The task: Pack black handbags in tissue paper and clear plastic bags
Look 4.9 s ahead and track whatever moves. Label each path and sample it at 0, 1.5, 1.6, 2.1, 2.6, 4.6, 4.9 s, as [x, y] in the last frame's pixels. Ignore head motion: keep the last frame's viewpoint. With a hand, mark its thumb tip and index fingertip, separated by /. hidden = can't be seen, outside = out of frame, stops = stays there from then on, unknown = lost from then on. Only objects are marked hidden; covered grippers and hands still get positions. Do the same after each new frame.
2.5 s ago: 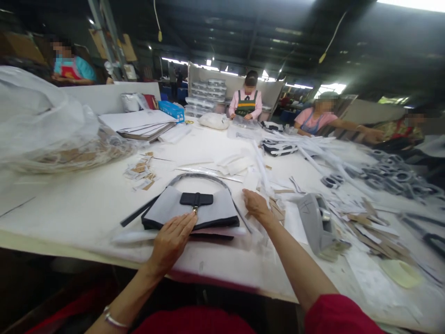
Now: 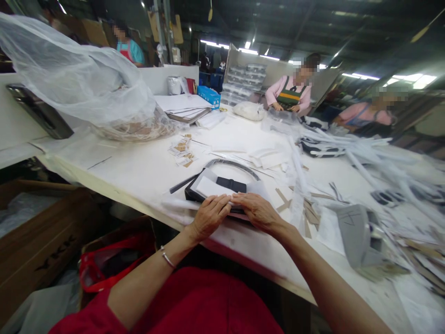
black handbag with tissue-covered flap: [224, 193] [230, 189] [229, 185] [229, 181] [223, 175] [226, 185] [242, 197]
white foam pad: [213, 189] [225, 189] [222, 185] [212, 177] [203, 177] [215, 180] [236, 194]
translucent wrapping strip: hidden hidden hidden [300, 208] [299, 208] [239, 223] [239, 223]
left hand: [225, 210]/[231, 207] [223, 202]/[234, 193] [221, 199]/[230, 188] [217, 191]/[221, 177] [215, 188]/[212, 173] [213, 196]/[220, 183] [226, 205]/[237, 197]
right hand: [244, 206]/[229, 202] [278, 214]/[271, 205] [305, 214]/[299, 210] [291, 242]/[289, 241] [294, 228]/[291, 227] [269, 182]/[269, 175] [297, 172]/[295, 168]

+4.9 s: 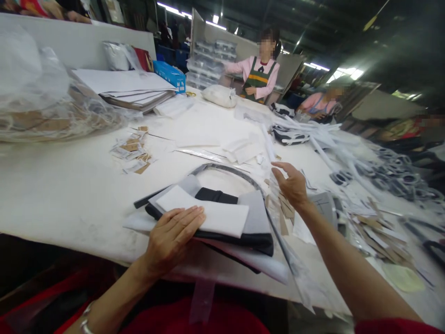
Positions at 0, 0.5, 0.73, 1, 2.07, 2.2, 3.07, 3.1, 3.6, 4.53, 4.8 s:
black handbag with tissue-covered flap: [212, 215] [201, 177] [207, 182] [219, 202] [219, 213] stops
white foam pad: [204, 212] [196, 173] [193, 157] [198, 191] [220, 216] [220, 216] [220, 217] [219, 217] [220, 217] [216, 214] [215, 213]
translucent wrapping strip: [204, 295] [204, 295] [204, 295] [204, 295] [192, 297] [183, 313] [193, 306] [193, 306] [188, 311] [248, 241] [243, 265]
left hand: [191, 231]/[206, 218] [178, 203]/[168, 188] [181, 205]/[170, 190] [190, 217]/[187, 199] [213, 233]/[224, 223] [213, 234]/[224, 223] [213, 234]/[229, 226] stops
right hand: [275, 169]/[272, 165] [252, 188]/[247, 181] unknown

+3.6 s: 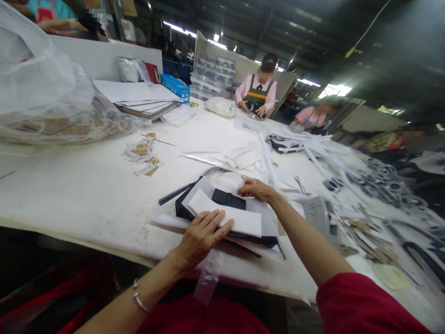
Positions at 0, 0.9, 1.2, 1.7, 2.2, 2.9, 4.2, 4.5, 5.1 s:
translucent wrapping strip: [209, 275] [254, 221] [250, 243] [253, 246] [259, 238] [265, 244] [253, 238] [255, 236] [250, 245]
left hand: [218, 230]/[233, 223] [219, 230]/[233, 223] [220, 230]/[233, 220] [221, 223]/[235, 214] [219, 222]/[235, 213] [223, 233]/[237, 226] [233, 239]/[244, 235] stops
right hand: [238, 193]/[242, 188] [245, 221]/[242, 220] [243, 243]/[229, 226] [216, 298]/[206, 280] [254, 269]/[249, 268] [251, 223]/[243, 214] [261, 307]/[246, 290] [241, 285]/[231, 271] [262, 303]/[248, 281]

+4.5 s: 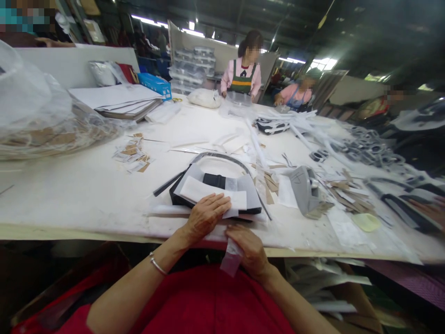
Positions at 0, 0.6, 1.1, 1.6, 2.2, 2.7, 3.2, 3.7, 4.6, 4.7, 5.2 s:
translucent wrapping strip: [231, 198] [229, 204] [229, 194] [229, 194] [228, 204] [227, 204] [229, 205] [228, 228] [231, 199] [231, 198] [231, 195]
left hand: [222, 210]/[231, 206] [222, 210]/[231, 205] [222, 210]/[228, 202] [220, 208]/[229, 202] [224, 210]/[229, 203] [226, 212]/[228, 201] [226, 209]/[231, 204] [225, 210]/[231, 207] [227, 214]/[229, 208] [230, 213]/[228, 208] [226, 200]/[226, 205]
right hand: [233, 245]/[223, 235] [237, 241]/[226, 229] [234, 211]/[226, 208] [234, 215]/[228, 216] [232, 209]/[233, 211] [230, 209]/[229, 211] [232, 213]/[231, 213] [232, 242]/[222, 239] [232, 195]/[236, 203] [231, 193]/[238, 201] [230, 186]/[233, 192]

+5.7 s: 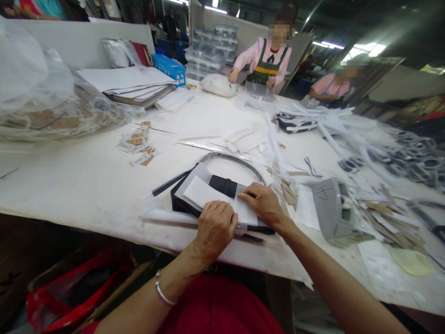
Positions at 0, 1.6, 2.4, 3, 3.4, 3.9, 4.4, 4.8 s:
white foam pad: [219, 202] [218, 199] [217, 199] [211, 198] [215, 200] stops
translucent wrapping strip: [241, 208] [245, 207] [243, 205] [240, 208] [240, 204] [238, 205] [242, 208] [241, 196]
small piece of clear tape: hidden [360, 218] [357, 247] [237, 197] [238, 191] [237, 192] hidden hidden
left hand: [234, 212]/[232, 219] [240, 225]/[245, 216] [237, 224]/[243, 217] [240, 227]/[241, 217] [240, 226]/[240, 216] [241, 228]/[240, 218] [209, 219]/[217, 204] [191, 215]/[202, 203]
right hand: [240, 193]/[243, 197] [367, 210]/[370, 219] [359, 244]/[360, 252] [239, 204]/[240, 197] [241, 184]/[241, 172] [244, 176]/[244, 174] [217, 224]/[217, 202] [227, 220]/[217, 207]

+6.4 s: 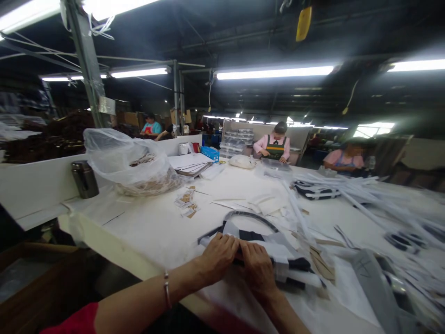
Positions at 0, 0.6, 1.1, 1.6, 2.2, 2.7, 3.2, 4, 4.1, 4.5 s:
black handbag with tissue-covered flap: [250, 248] [253, 246] [248, 242] [241, 234] [237, 227] [234, 223] stops
white foam pad: [254, 249] [254, 249] [242, 235] [231, 226] hidden hidden hidden hidden hidden hidden
translucent wrapping strip: [280, 260] [277, 260] [257, 246] [242, 238] [239, 230] [238, 224] [236, 222] stops
translucent wrapping strip: hidden hidden [303, 259] [306, 254] [302, 248] [300, 244] [284, 263] [246, 307] [253, 307] [243, 301]
left hand: [232, 255]/[237, 247] [229, 252]/[236, 246] [210, 247]/[219, 235] [207, 246]/[210, 231] [204, 244]/[205, 232] [204, 244]/[205, 232] [204, 244]/[203, 231] [209, 242]/[203, 230] stops
right hand: [241, 254]/[237, 242] [239, 258]/[235, 245] [341, 268]/[335, 267] [308, 284]/[307, 279] [309, 288]/[306, 284] [306, 279]/[310, 287] unknown

